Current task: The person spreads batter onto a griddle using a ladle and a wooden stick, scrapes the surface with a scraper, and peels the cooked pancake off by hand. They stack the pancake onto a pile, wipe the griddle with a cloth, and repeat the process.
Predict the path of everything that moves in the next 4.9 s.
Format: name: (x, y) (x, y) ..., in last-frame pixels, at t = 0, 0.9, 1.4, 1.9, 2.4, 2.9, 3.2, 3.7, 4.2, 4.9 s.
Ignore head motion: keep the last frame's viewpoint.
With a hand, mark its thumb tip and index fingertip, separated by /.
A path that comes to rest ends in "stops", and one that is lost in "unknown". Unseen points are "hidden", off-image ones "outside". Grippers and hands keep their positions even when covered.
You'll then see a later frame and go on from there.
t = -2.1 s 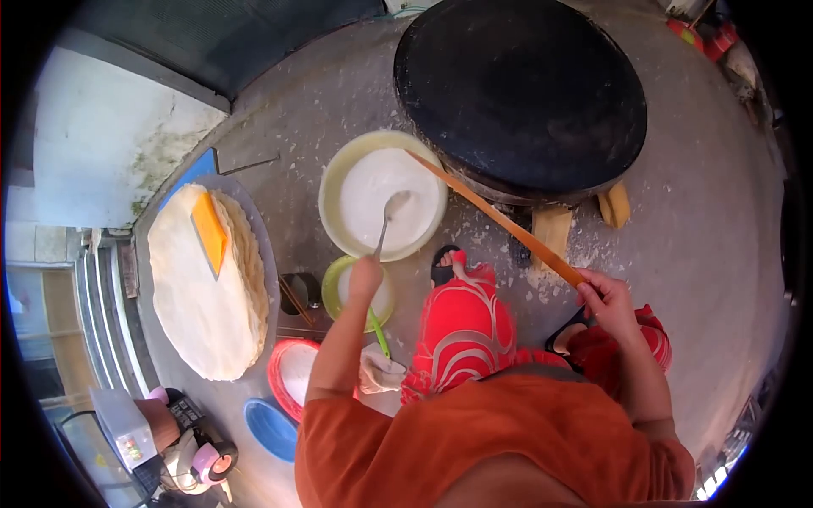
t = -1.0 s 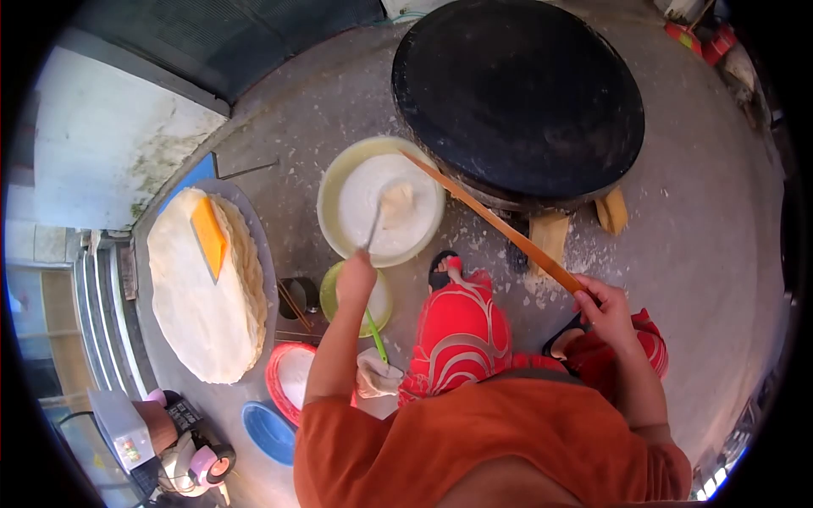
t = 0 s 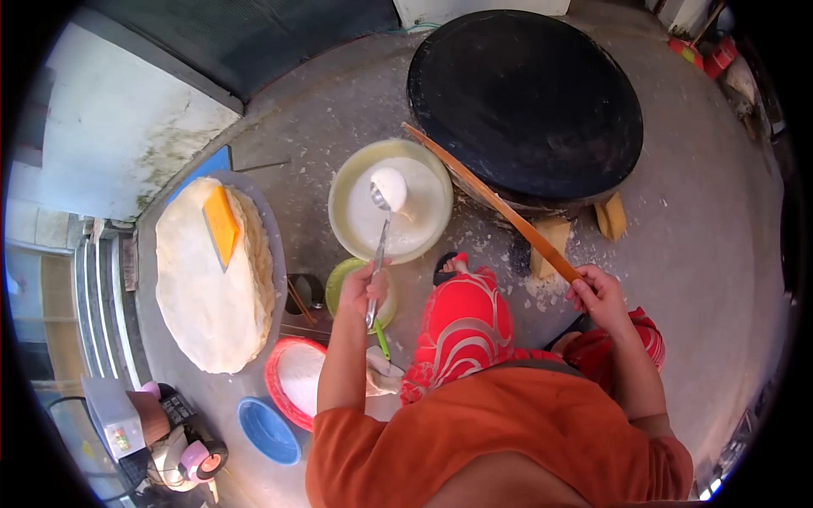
metal ladle: (384, 235) (358, 123) (431, 99) (431, 109) (422, 75) (410, 9) (400, 67) (402, 225) (406, 224) (409, 222)
long flat wooden stick: (503, 208) (539, 168) (512, 114) (499, 107) (510, 108) (492, 75) (484, 79) (482, 87) (504, 64) (520, 57)
left hand: (372, 262)/(386, 262) (350, 164)/(370, 158) (436, 117)/(440, 115) (446, 136)/(449, 134) (423, 91)/(429, 93) (405, 30)/(426, 12) (391, 106)/(412, 82) (397, 247)/(406, 232) (402, 248)/(411, 235) (406, 245)/(415, 233)
right hand: (578, 282)/(571, 278) (590, 259)/(592, 229) (568, 178)/(560, 148) (551, 160)/(542, 137) (571, 165)/(559, 138) (530, 119)/(519, 93) (523, 119)/(512, 102) (527, 125)/(515, 105) (527, 100)/(524, 83) (538, 95)/(534, 73)

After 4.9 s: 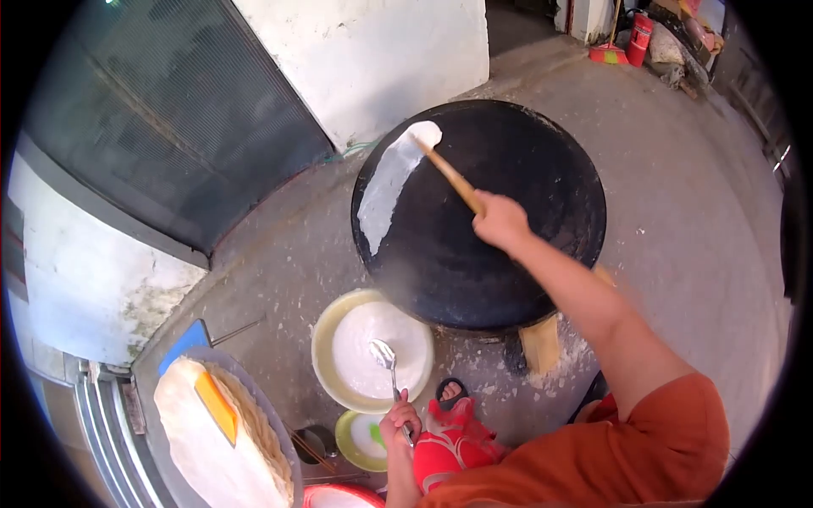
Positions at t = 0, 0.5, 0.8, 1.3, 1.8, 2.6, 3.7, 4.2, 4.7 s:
metal ladle: (394, 381) (395, 378) (394, 378) (395, 380) (391, 382) (362, 400) (381, 400) (383, 401) (378, 405)
long flat wooden stick: (457, 179) (474, 167) (456, 176) (517, 155) (544, 168) (534, 156) (531, 175) (475, 233) (496, 243)
left hand: (398, 402)/(403, 390) (398, 402)/(403, 390) (399, 400)/(405, 389) (399, 401)/(404, 391) (396, 402)/(401, 392) (369, 424)/(375, 409) (388, 425)/(401, 412) (391, 427)/(404, 412) (384, 428)/(398, 414)
right hand: (486, 217)/(476, 191) (510, 208)/(499, 182) (488, 212)/(479, 186) (542, 204)/(539, 171) (567, 211)/(565, 191) (558, 174)/(548, 167) (558, 204)/(552, 195) (513, 239)/(503, 231) (539, 259)/(528, 248)

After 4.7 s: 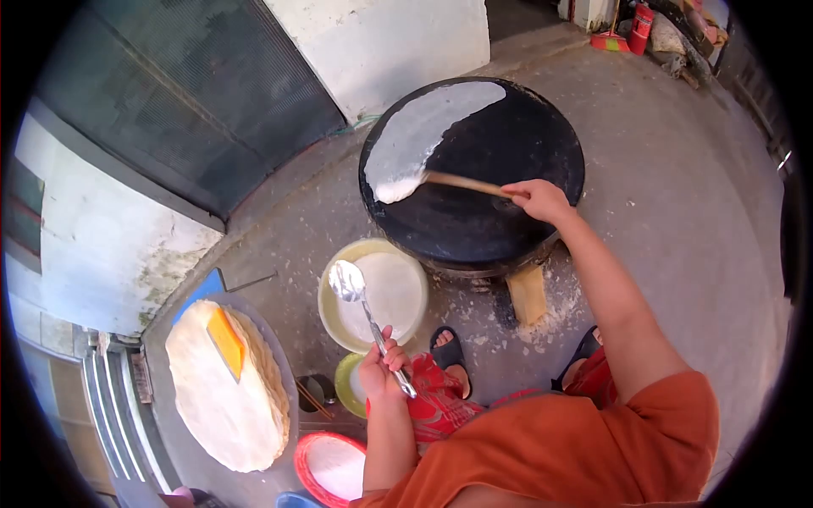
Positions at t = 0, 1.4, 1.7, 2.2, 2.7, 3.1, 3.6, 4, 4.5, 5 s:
metal ladle: (370, 319) (356, 332) (349, 336) (354, 339) (357, 336) (362, 335) (375, 329) (382, 324) (398, 315) (407, 300)
long flat wooden stick: (476, 185) (393, 242) (398, 262) (437, 260) (477, 277) (493, 275) (491, 291) (525, 279) (573, 254) (593, 184)
left hand: (374, 342)/(387, 328) (362, 356)/(376, 342) (357, 357)/(370, 345) (358, 359)/(372, 348) (361, 356)/(373, 344) (365, 352)/(379, 341) (375, 346)/(390, 335) (382, 342)/(396, 330) (400, 333)/(413, 322) (407, 321)/(421, 309)
right hand: (514, 200)/(505, 191) (406, 283)/(405, 247) (415, 313)/(413, 276) (439, 315)/(448, 279) (482, 328)/(487, 291) (505, 324)/(508, 288) (523, 312)/(516, 290) (552, 307)/(540, 288) (598, 282)/(588, 262) (623, 213)/(613, 196)

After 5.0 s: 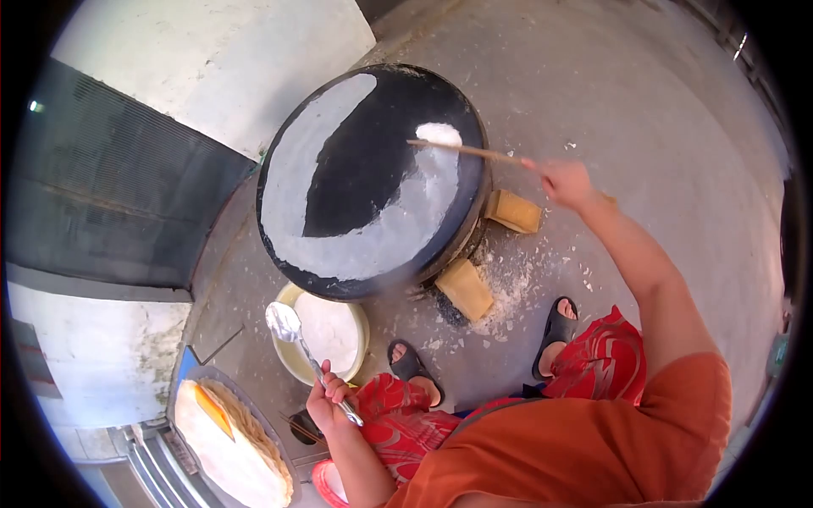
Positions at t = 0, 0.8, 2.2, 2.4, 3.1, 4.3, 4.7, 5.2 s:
metal ladle: (310, 357) (310, 336) (304, 348) (302, 351) (300, 365) stops
long flat wooden stick: (495, 156) (466, 96) (414, 108) (388, 134) (362, 170) (344, 264) (352, 261) (396, 162)
left hand: (317, 376)/(325, 362) (317, 358)/(325, 342) (311, 373)/(319, 357) (310, 376)/(317, 361) (308, 387)/(316, 373) stops
right hand: (546, 178)/(525, 163) (511, 110)/(490, 101) (430, 120)/(423, 116) (419, 135)/(412, 132) (393, 173)/(387, 169) (380, 275)/(362, 263) (403, 268)/(376, 259) (433, 196)/(420, 179)

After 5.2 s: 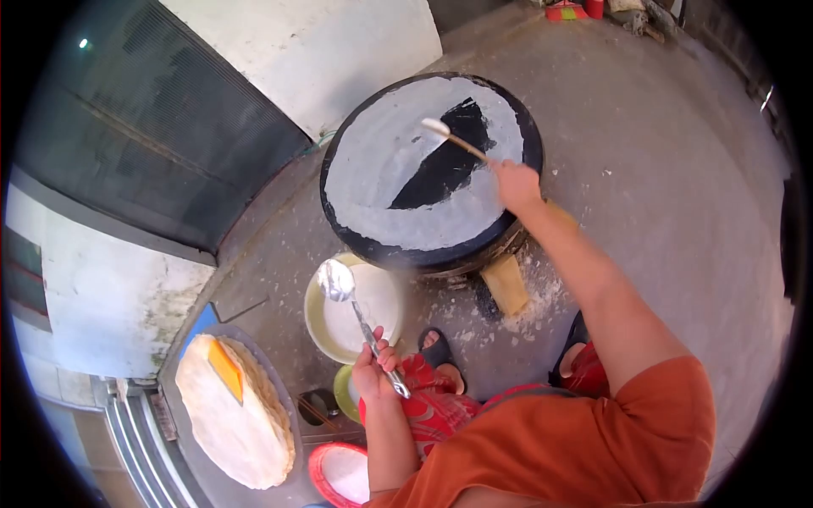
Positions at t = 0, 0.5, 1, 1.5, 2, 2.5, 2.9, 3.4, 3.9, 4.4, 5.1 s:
metal ladle: (360, 320) (363, 319) (363, 318) (364, 322) (364, 324) (363, 324) (363, 328) (365, 324) (369, 321) (371, 318) (380, 317)
long flat wooden stick: (475, 151) (502, 137) (511, 148) (525, 157) (470, 197) (451, 251) (460, 238) (498, 214) (530, 169) (536, 164) (526, 202)
left hand: (364, 343)/(378, 330) (366, 340)/(379, 327) (366, 339)/(379, 327) (365, 342)/(379, 328) (364, 342)/(378, 329) (365, 344)/(379, 331) (365, 343)/(379, 331) (367, 342)/(381, 330) (369, 340)/(383, 328) (371, 337)/(385, 325) (378, 334)/(394, 322)
right hand: (503, 185)/(492, 170) (526, 167)/(523, 156) (539, 159)/(531, 157) (542, 175)/(537, 169) (493, 209)/(486, 204) (483, 261)/(467, 244) (497, 260)/(486, 238) (526, 243)/(511, 221) (553, 208)/(545, 185) (557, 177)/(549, 171) (555, 215)/(548, 206)

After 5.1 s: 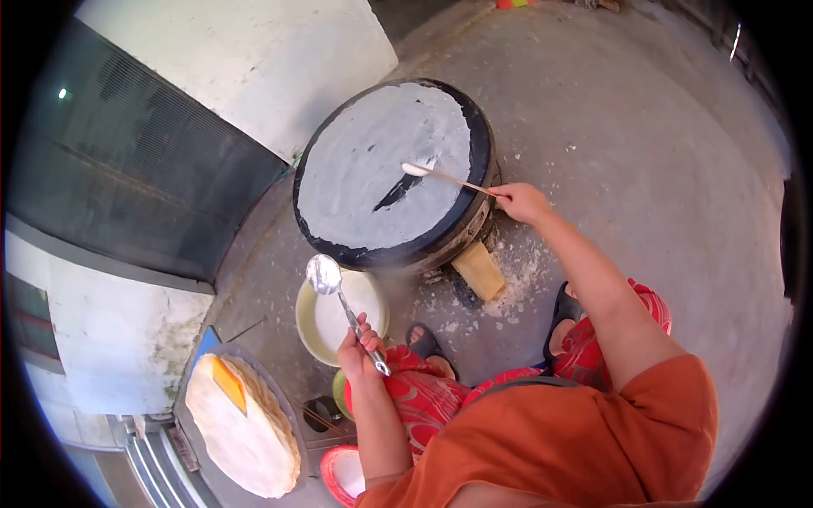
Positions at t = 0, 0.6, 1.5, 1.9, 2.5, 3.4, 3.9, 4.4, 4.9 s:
metal ladle: (348, 311) (342, 321) (361, 277) (369, 264) (263, 311) (342, 351) stops
long flat wooden stick: (473, 187) (482, 201) (425, 250) (415, 262) (403, 324) (425, 212) (409, 190) (417, 187) (395, 187)
left hand: (349, 327)/(362, 315) (345, 335)/(358, 327) (371, 293)/(385, 296) (383, 273)/(391, 274) (274, 332)/(281, 310) (289, 305)/(295, 292) (357, 260)/(364, 251) stops
right hand: (503, 194)/(496, 187) (503, 219)/(495, 211) (447, 261)/(441, 252) (432, 273)/(426, 262) (421, 314)/(413, 304) (451, 242)/(444, 213) (426, 203)/(418, 195) (435, 199)/(429, 189) (412, 196)/(407, 187)

